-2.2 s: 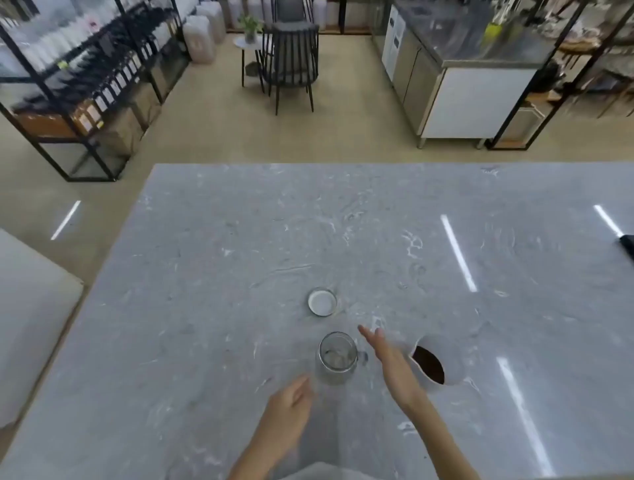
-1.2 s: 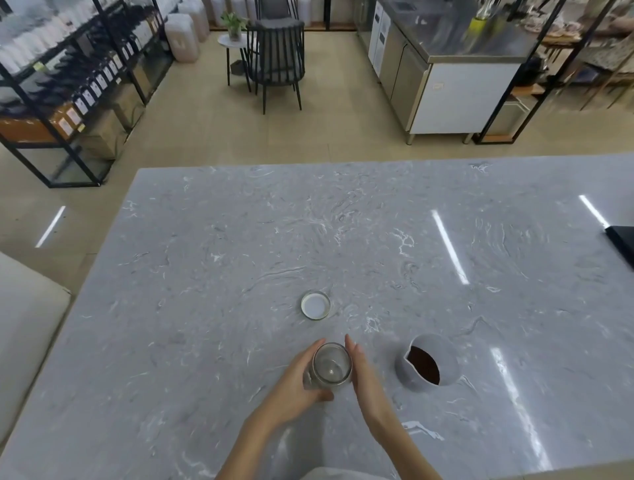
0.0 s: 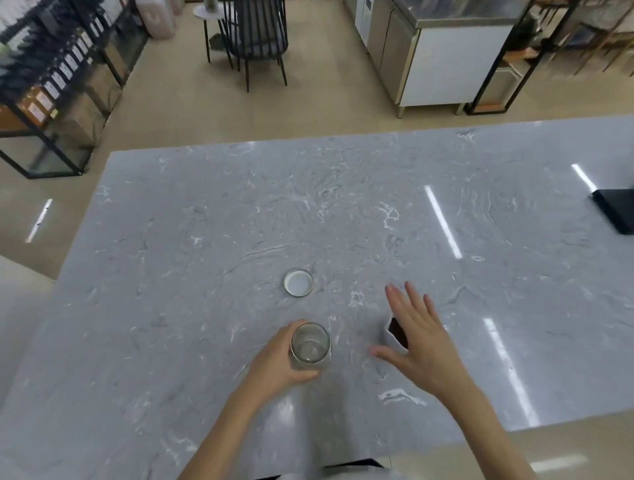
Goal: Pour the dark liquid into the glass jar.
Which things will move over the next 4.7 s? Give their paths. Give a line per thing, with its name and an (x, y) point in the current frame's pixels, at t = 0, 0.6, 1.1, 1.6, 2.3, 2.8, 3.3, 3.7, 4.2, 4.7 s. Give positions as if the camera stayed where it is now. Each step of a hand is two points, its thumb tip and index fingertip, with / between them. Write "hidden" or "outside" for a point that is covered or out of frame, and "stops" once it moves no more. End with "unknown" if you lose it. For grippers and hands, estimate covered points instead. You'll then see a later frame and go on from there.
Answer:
glass jar with handle: (310, 346) (307, 347) (310, 346) (310, 346) (353, 290) (383, 260) (393, 235) (390, 224) (391, 214) (392, 203)
clear plastic measuring cup: (397, 333) (411, 333) (407, 333) (407, 332) (410, 260) (437, 220) (446, 187) (425, 176) (425, 159) (413, 154)
left hand: (321, 375)/(315, 322) (322, 375)/(308, 322) (325, 375)/(308, 311) (330, 374)/(316, 320) (374, 317)/(357, 267) (404, 278)/(378, 244) (421, 248)/(385, 217) (418, 234)/(381, 209) (420, 222)/(381, 194) (421, 209)/(377, 187)
right hand: (368, 348)/(390, 285) (402, 357)/(410, 300) (401, 355)/(406, 298) (401, 349)/(404, 309) (406, 278)/(383, 229) (417, 247)/(379, 203) (423, 218)/(377, 177) (415, 198)/(372, 162) (419, 184)/(373, 152) (423, 174)/(379, 146)

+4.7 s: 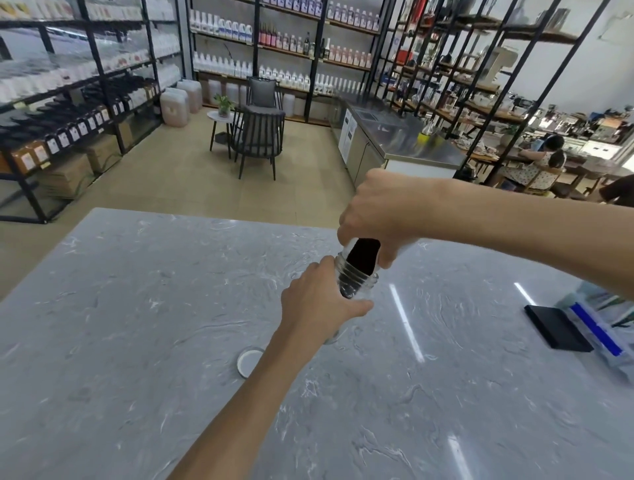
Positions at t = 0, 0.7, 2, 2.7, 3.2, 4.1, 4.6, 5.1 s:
glass jar with handle: (350, 289) (353, 281) (354, 280) (355, 278) (352, 279) (349, 283) (362, 263) (372, 255)
clear plastic measuring cup: (366, 249) (369, 242) (371, 239) (368, 242) (368, 239) (364, 243) (379, 223) (386, 215)
left hand: (373, 297)/(338, 273) (375, 290)/(339, 262) (378, 288)/(340, 261) (380, 287)/(340, 261) (378, 287)/(338, 260) (373, 291)/(335, 265) (386, 273)/(348, 247) (396, 263)/(355, 242)
right hand: (374, 267)/(341, 240) (384, 258)/(354, 230) (388, 251)/(362, 226) (386, 249)/(361, 227) (386, 248)/(360, 226) (383, 254)/(357, 231) (394, 239)/(364, 218) (405, 215)/(381, 196)

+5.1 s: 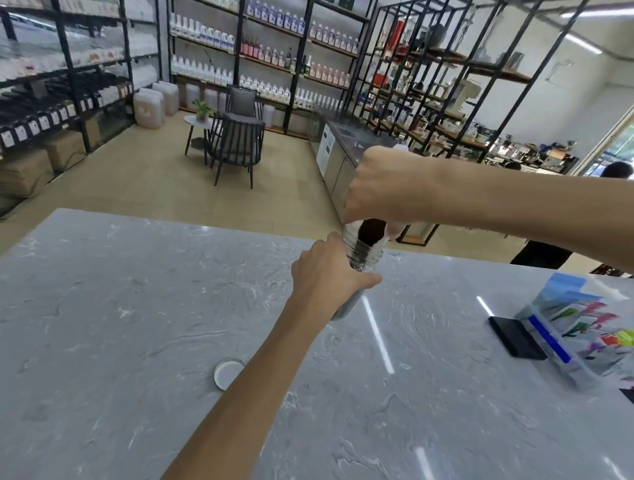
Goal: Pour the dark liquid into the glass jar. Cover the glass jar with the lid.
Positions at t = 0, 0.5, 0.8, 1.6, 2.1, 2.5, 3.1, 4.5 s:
glass jar with handle: (358, 265) (354, 261) (350, 259) (346, 265) (350, 268) (333, 282) (222, 434) (221, 441)
clear plastic measuring cup: (372, 228) (366, 220) (363, 219) (363, 216) (361, 230) (367, 233) (324, 413) (307, 426)
left hand: (380, 273)/(341, 252) (379, 268)/(338, 247) (375, 265)/(333, 245) (370, 270)/(329, 249) (369, 274)/(329, 252) (354, 292)/(319, 264) (245, 454)/(230, 404) (234, 475)/(228, 408)
right hand: (391, 228)/(369, 210) (385, 228)/(354, 210) (386, 226)/(357, 207) (385, 233)/(338, 208) (379, 254)/(329, 223) (368, 272)/(327, 211) (311, 434)/(320, 381) (297, 474)/(327, 375)

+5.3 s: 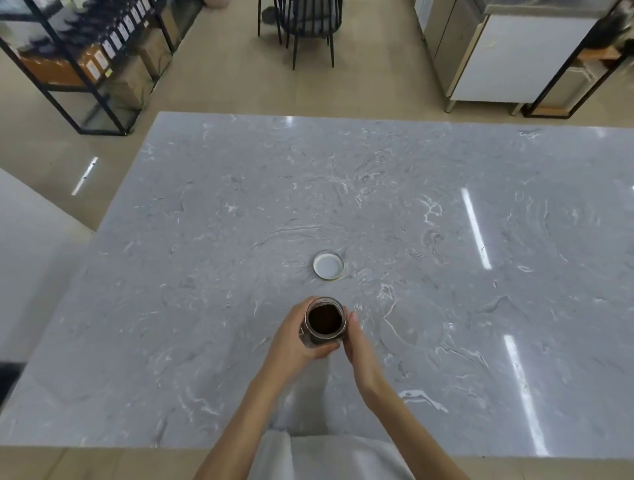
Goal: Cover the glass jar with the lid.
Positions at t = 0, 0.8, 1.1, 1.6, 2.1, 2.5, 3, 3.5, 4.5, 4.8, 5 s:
glass jar with handle: (323, 324) (285, 301) (286, 301) (294, 307) (294, 317) (291, 319) (291, 320) (292, 321) (291, 321) (282, 323) (284, 318)
gold metal jar lid with white underside: (328, 265) (328, 265) (323, 267) (339, 281) (309, 295) (300, 308) (301, 309) (300, 309) (300, 310) (295, 321) (293, 314)
left hand: (338, 346)/(325, 302) (302, 321)/(287, 276) (301, 323)/(285, 279) (309, 330)/(296, 283) (316, 338)/(304, 291) (313, 340)/(307, 292) (317, 338)/(306, 289) (317, 338)/(307, 289) (316, 337)/(305, 289) (313, 334)/(308, 292) (313, 325)/(313, 294)
right hand: (355, 320)/(334, 310) (312, 274)/(325, 238) (317, 280)/(319, 253) (347, 272)/(332, 270) (300, 314)/(306, 267) (296, 329)/(285, 285) (302, 330)/(288, 288) (297, 313)/(307, 261) (297, 314)/(296, 273) (283, 331)/(273, 309) (284, 308)/(283, 300)

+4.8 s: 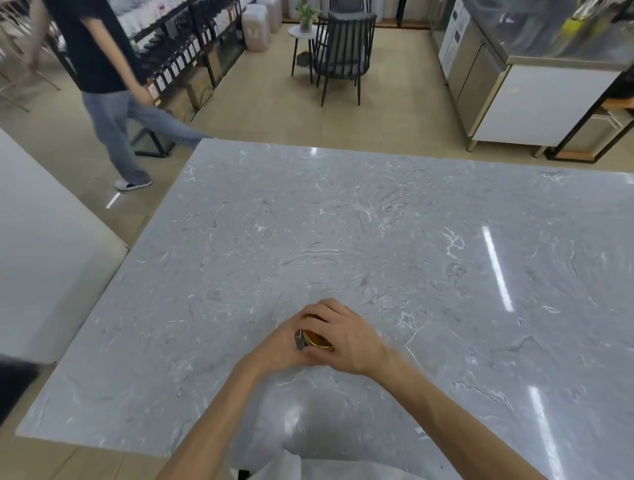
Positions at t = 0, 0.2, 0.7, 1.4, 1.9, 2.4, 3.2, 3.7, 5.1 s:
glass jar with handle: (303, 340) (305, 336) (310, 359) (309, 356) (310, 353) (311, 351) (336, 361) (331, 351) (330, 247)
gold metal jar lid with white underside: (317, 338) (316, 332) (327, 359) (326, 354) (317, 348) (327, 345) (340, 337) (333, 335) (331, 225)
left hand: (334, 354)/(331, 312) (334, 345)/(336, 314) (333, 364)/(345, 345) (335, 361)/(336, 336) (322, 354)/(335, 339) (337, 352)/(332, 332) (344, 394)/(314, 343) (303, 366)/(292, 352) (318, 222)/(291, 218)
right hand: (305, 347)/(297, 326) (307, 325)/(307, 318) (314, 350)/(316, 349) (313, 345)/(313, 339) (312, 332)/(312, 336) (315, 336)/(311, 334) (349, 346)/(351, 324) (359, 334)/(365, 315) (359, 234)/(361, 226)

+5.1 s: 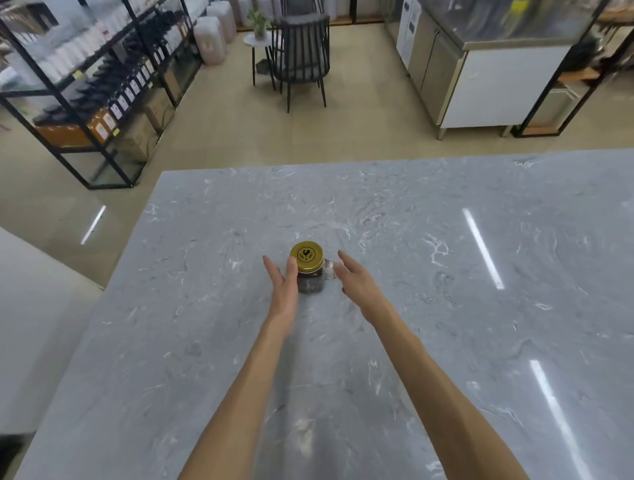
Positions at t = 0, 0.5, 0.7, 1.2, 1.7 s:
clear plastic measuring cup: (431, 380) (431, 380) (427, 388) (394, 293) (389, 257)
left hand: (292, 256)/(264, 253) (396, 378)/(393, 361) (398, 382)/(402, 366) (372, 286)/(370, 279) (367, 251)/(368, 248)
right hand: (337, 262)/(339, 251) (480, 399)/(478, 372) (458, 401)/(457, 383) (419, 291)/(416, 285) (411, 255)/(408, 253)

